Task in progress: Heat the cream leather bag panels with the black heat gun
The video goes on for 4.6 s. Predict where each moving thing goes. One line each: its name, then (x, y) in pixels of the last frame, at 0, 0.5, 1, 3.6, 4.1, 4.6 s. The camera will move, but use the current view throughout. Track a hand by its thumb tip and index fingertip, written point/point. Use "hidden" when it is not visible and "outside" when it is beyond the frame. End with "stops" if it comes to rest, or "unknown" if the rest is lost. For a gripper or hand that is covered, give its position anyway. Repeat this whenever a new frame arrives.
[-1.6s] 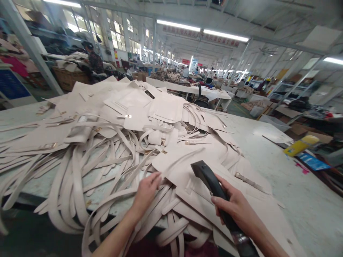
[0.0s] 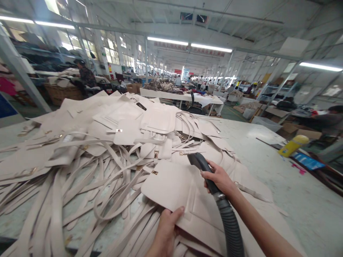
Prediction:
black heat gun with hose: (206, 172) (299, 246) (229, 256) hidden hidden (246, 199)
cream leather bag panel with straps: (188, 196) (157, 161) (152, 187) (200, 205) (198, 205) (191, 202)
left hand: (185, 207)/(184, 203) (161, 176)/(159, 175) (144, 198)/(143, 196) (218, 249)/(223, 228) (207, 245)/(204, 214) (203, 239)/(207, 239)
right hand: (202, 173)/(202, 159) outside/(303, 239) outside/(226, 242) unknown

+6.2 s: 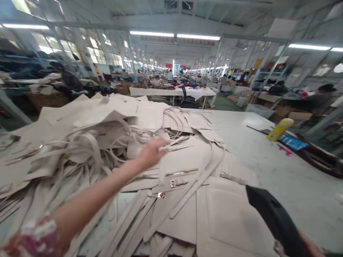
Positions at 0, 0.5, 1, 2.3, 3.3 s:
cream leather bag panel with straps: (217, 213) (217, 213) (222, 219) stops
left hand: (168, 148)/(170, 143) (191, 225)/(202, 218) (198, 238)/(202, 211) (207, 232)/(213, 240) (196, 234)/(203, 228)

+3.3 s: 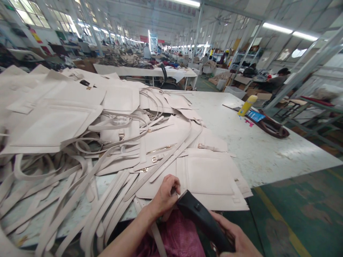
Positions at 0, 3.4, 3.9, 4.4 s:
black heat gun with hose: (203, 220) (184, 185) (196, 191) (210, 199)
cream leather bag panel with straps: (196, 180) hidden (182, 167) (150, 193)
right hand: outside/(201, 212) (183, 191)/(176, 172) unknown

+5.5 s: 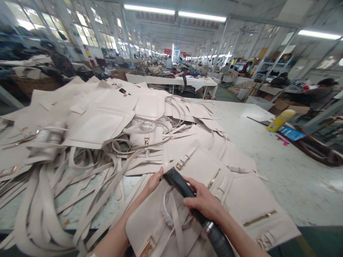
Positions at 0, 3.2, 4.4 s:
black heat gun with hose: (185, 193) (186, 224) (177, 161)
cream leather bag panel with straps: (180, 207) (150, 207) (155, 197)
left hand: (164, 167)/(171, 174) (135, 193)/(141, 184) (136, 198)/(143, 192)
right hand: (186, 202)/(180, 177) (194, 250)/(188, 211) (173, 162)/(170, 149)

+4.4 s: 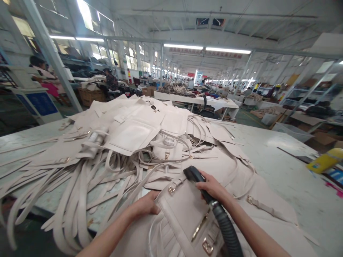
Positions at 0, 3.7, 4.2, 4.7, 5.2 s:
black heat gun with hose: (201, 183) outside outside outside outside
cream leather bag panel with straps: (260, 223) (260, 223) (260, 223) (267, 221) (272, 216)
left hand: (157, 213)/(163, 208) (247, 249)/(248, 223) (250, 245)/(253, 227) (251, 239)/(256, 243) (254, 238)/(255, 239)
right hand: (197, 184)/(194, 169) outside outside outside outside

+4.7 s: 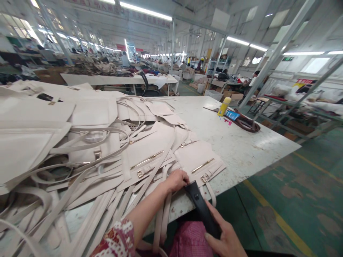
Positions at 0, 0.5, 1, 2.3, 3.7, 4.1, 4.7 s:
black heat gun with hose: (203, 208) (204, 197) (252, 217) (232, 171) (198, 176) (198, 191) hidden
cream leather bag panel with straps: (193, 166) (195, 161) (198, 183) (199, 189) (192, 196) (193, 198) (162, 189)
left hand: (185, 185)/(188, 185) (186, 183)/(187, 183) (188, 215)/(188, 220) (192, 217)/(190, 222) (198, 231)/(201, 223) (198, 223)/(202, 211) (152, 177)/(153, 168)
right hand: (207, 233)/(203, 202) (207, 218)/(206, 190) (257, 228)/(255, 210) (232, 172)/(225, 164) (197, 182)/(195, 162) (202, 202)/(193, 177) unknown

